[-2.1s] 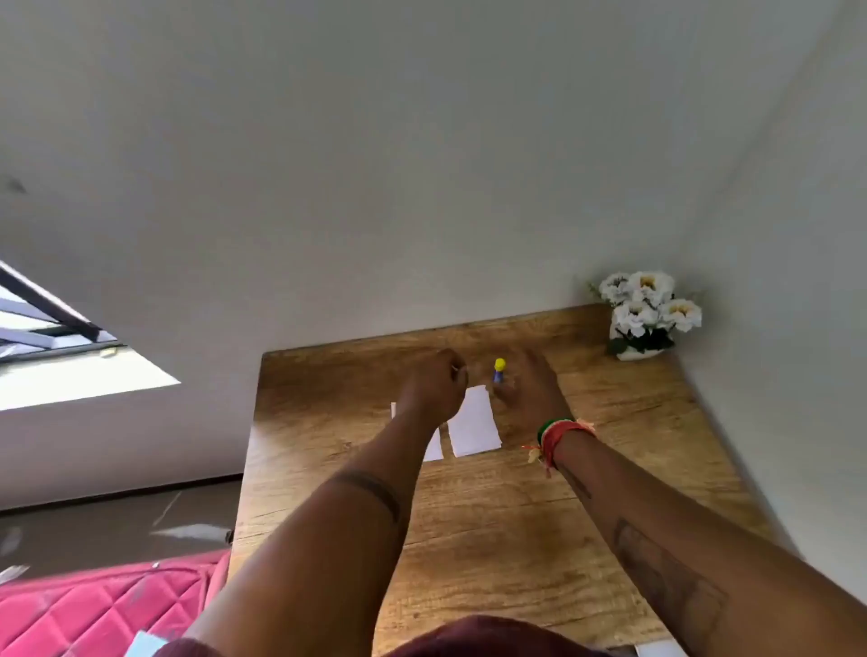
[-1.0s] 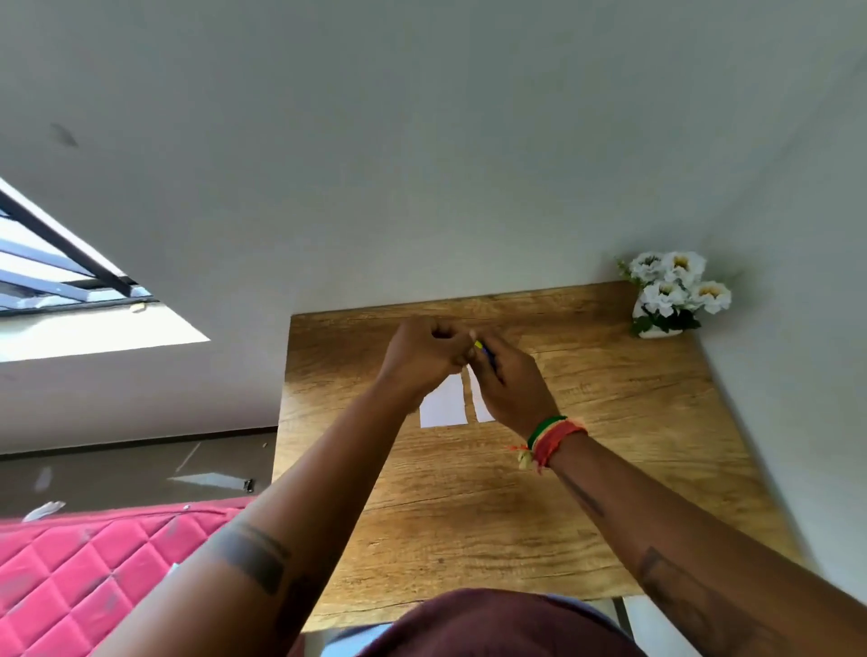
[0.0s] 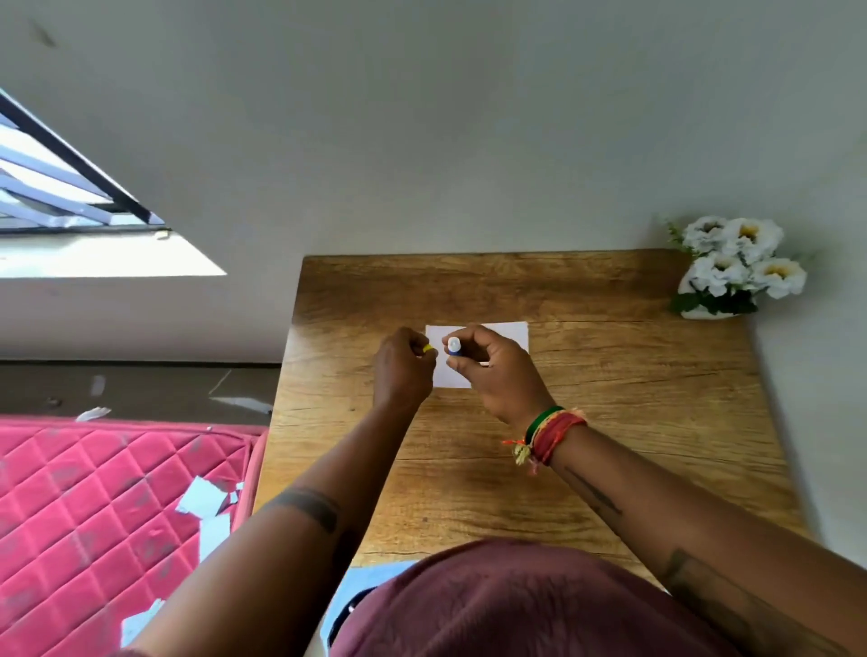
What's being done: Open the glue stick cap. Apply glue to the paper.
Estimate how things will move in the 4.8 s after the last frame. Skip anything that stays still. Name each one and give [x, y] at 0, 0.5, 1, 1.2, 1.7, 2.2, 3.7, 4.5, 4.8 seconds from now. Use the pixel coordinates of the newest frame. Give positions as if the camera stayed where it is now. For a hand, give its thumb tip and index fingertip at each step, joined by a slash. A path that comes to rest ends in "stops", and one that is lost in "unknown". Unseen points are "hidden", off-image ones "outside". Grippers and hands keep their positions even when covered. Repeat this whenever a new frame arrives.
blue glue stick: [454, 348] [436, 349] [468, 325] [476, 317] [491, 315] [494, 321] [495, 324] [505, 325] [498, 322]
yellow glue cap: [427, 348] hidden hidden hidden hidden hidden hidden [407, 376] [407, 376]
left hand: [431, 352]/[424, 345] [412, 355]/[404, 343] [471, 331]/[466, 322] [476, 321]/[471, 308] [492, 323]/[493, 310] [499, 329]/[498, 319] [499, 327]/[498, 318] [508, 330]/[509, 322] [502, 325]/[500, 310]
right hand: [451, 358]/[446, 342] [434, 361]/[433, 341] [473, 351]/[483, 329] [484, 344]/[483, 327] [514, 325]/[479, 332] [514, 329]/[478, 330] [517, 328]/[481, 328] [533, 321]/[484, 329] [523, 322]/[480, 330]

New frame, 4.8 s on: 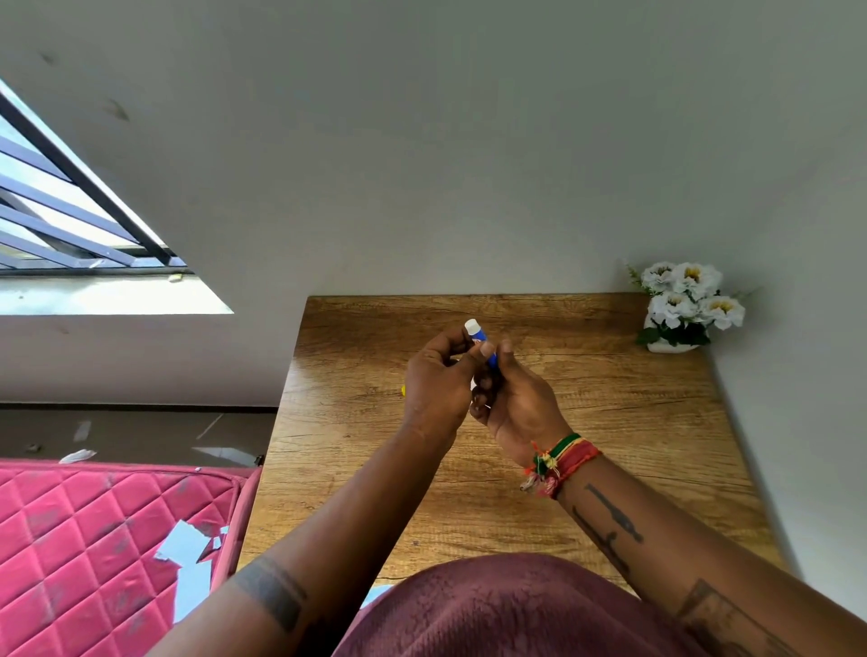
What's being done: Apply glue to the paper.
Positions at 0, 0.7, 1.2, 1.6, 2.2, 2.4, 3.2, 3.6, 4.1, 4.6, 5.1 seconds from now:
blue glue stick: [482, 343] [480, 340] [472, 343] [470, 344] [473, 342] [467, 341] [470, 341] [467, 342] [453, 356] [467, 355] [458, 356]
left hand: [485, 344]/[483, 332] [477, 342]/[480, 334] [468, 345]/[475, 338] [465, 346]/[473, 335] [466, 345]/[476, 336] [465, 347]/[472, 336] [464, 346]/[472, 337] [461, 349]/[470, 338] [456, 358]/[461, 357] [430, 394]/[440, 365] [436, 401]/[440, 369]
right hand: [503, 341]/[467, 352] [508, 336]/[463, 360] [501, 340]/[463, 369] [494, 341]/[466, 371] [499, 340]/[460, 365] [482, 351]/[462, 354] [496, 339]/[457, 356] [492, 341]/[459, 369] [468, 363]/[459, 362] [465, 358]/[464, 351] [455, 357]/[455, 349]

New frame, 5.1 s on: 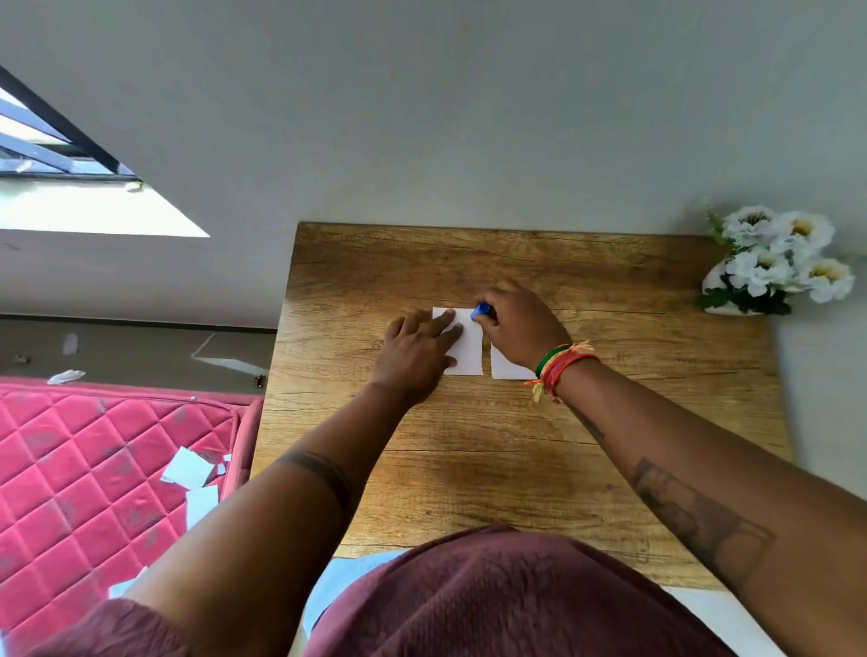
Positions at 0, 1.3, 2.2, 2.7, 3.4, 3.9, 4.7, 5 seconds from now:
blue glue stick: [482, 312] [506, 324] [491, 328] [501, 329] [478, 319] [478, 366] [466, 368] [480, 341]
white paper piece: [459, 341] [464, 337] [463, 337] [459, 345] [453, 347] [452, 347] [444, 351] [445, 351]
left hand: [453, 360]/[458, 322] [452, 361]/[442, 342] [447, 356]/[467, 329] [438, 362]/[451, 326] [445, 359]/[445, 328] [446, 363]/[442, 335] [436, 354]/[425, 341] [424, 358]/[423, 346]
right hand: [479, 313]/[478, 302] [506, 326]/[503, 316] [486, 329]/[484, 320] [502, 333]/[497, 324] [474, 322]/[474, 314] [473, 367]/[469, 357] [463, 367]/[457, 359] [478, 341]/[474, 337]

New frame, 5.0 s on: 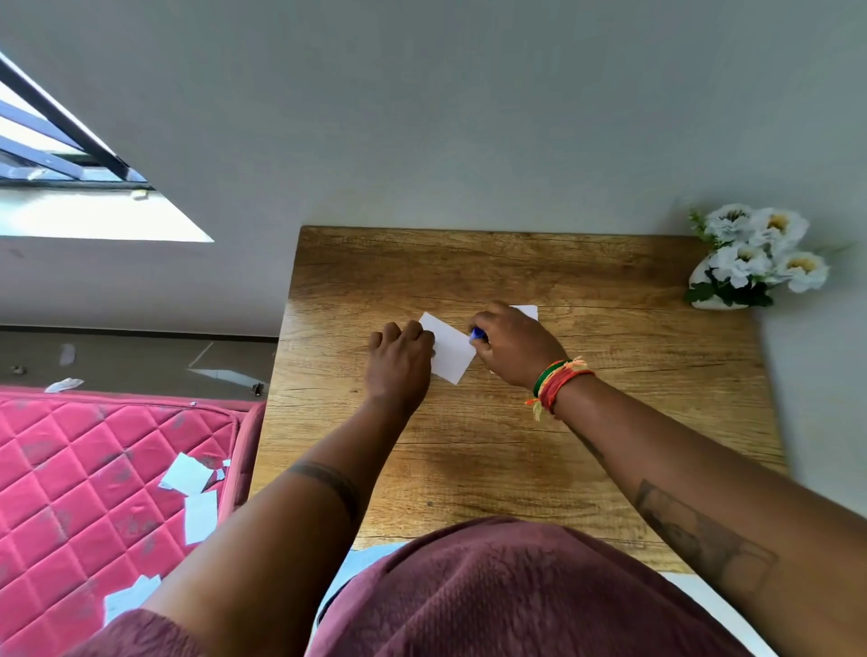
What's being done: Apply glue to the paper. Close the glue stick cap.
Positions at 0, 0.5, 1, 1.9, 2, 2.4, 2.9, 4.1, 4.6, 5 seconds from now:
blue glue stick: [478, 335] [459, 330] [442, 331] [470, 315] [471, 313] [465, 309] [470, 314] [445, 322] [413, 327] [374, 340]
left hand: [425, 353]/[423, 343] [408, 354]/[423, 333] [394, 348]/[417, 332] [435, 344]/[445, 333] [456, 330]/[467, 320] [461, 313]/[474, 308] [464, 316]/[474, 307] [441, 327]/[449, 313] [406, 331]/[416, 318] [373, 343]/[371, 331]
right hand: [476, 335]/[473, 332] [457, 332]/[452, 326] [440, 330]/[435, 326] [478, 330]/[472, 322] [477, 330]/[471, 321] [471, 332]/[455, 327] [468, 343]/[464, 331] [441, 348]/[440, 341] [417, 352]/[415, 343] [411, 362]/[411, 344]

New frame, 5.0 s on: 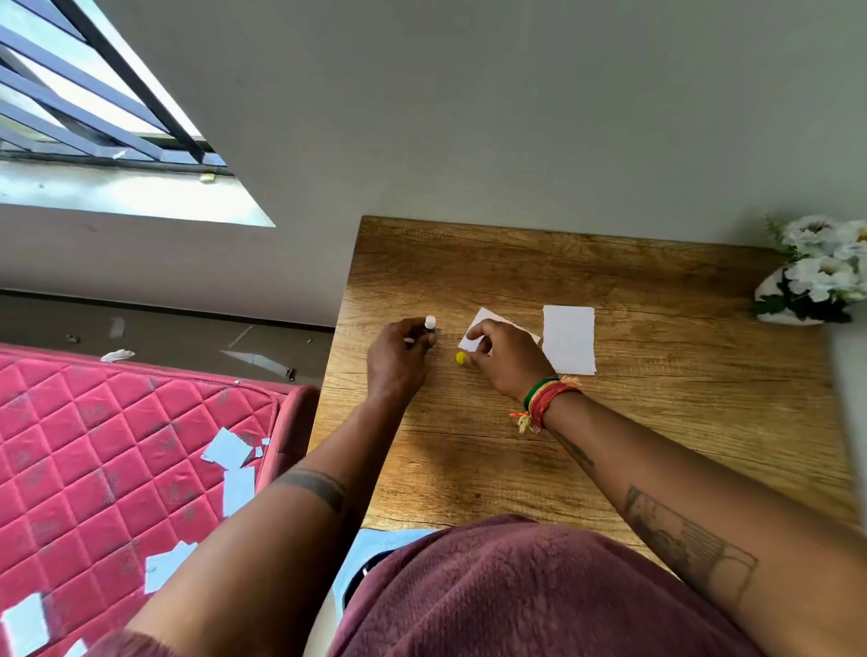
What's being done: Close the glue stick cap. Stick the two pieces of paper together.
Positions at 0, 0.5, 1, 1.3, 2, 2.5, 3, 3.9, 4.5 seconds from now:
blue glue stick: [431, 331] [431, 341] stops
white paper piece: [569, 339] [569, 339] [569, 339] [569, 339] [575, 341] [577, 331] [505, 331] [498, 342] [493, 340]
left hand: [431, 333]/[428, 321] [432, 350]/[431, 332] [432, 353]/[424, 339] [441, 374]/[430, 372] [571, 372]/[561, 357] [562, 367]/[555, 351] [488, 363]/[493, 356] [485, 392]/[492, 367] [491, 387]/[490, 374]
right hand: [468, 354]/[468, 337] [507, 343]/[505, 333] [517, 346]/[516, 338] [525, 346]/[524, 340] [588, 350]/[591, 360] [583, 334]/[579, 340] [519, 326]/[521, 315] [511, 337]/[508, 319] [512, 367]/[498, 338]

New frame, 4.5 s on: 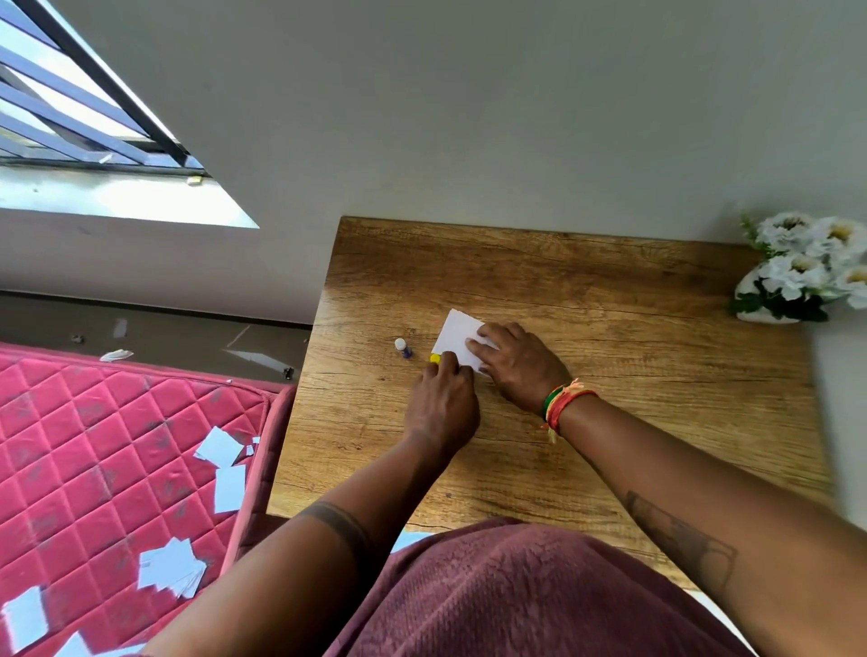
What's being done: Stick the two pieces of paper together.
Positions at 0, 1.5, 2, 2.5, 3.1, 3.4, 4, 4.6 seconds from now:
white paper piece: [465, 340] [510, 327] stops
left hand: [462, 388]/[463, 375] [489, 350]/[483, 315] [526, 369]/[507, 314] [523, 370]/[495, 315] [521, 372]/[479, 314] [521, 372]/[482, 313] [519, 375]/[485, 313] [521, 354]/[496, 302]
right hand: [485, 367]/[472, 338] [529, 340]/[531, 307] [533, 343]/[547, 305] [534, 353]/[539, 312] [548, 382]/[548, 337] [535, 363]/[544, 331] [541, 339]/[542, 308] [540, 333]/[543, 303]

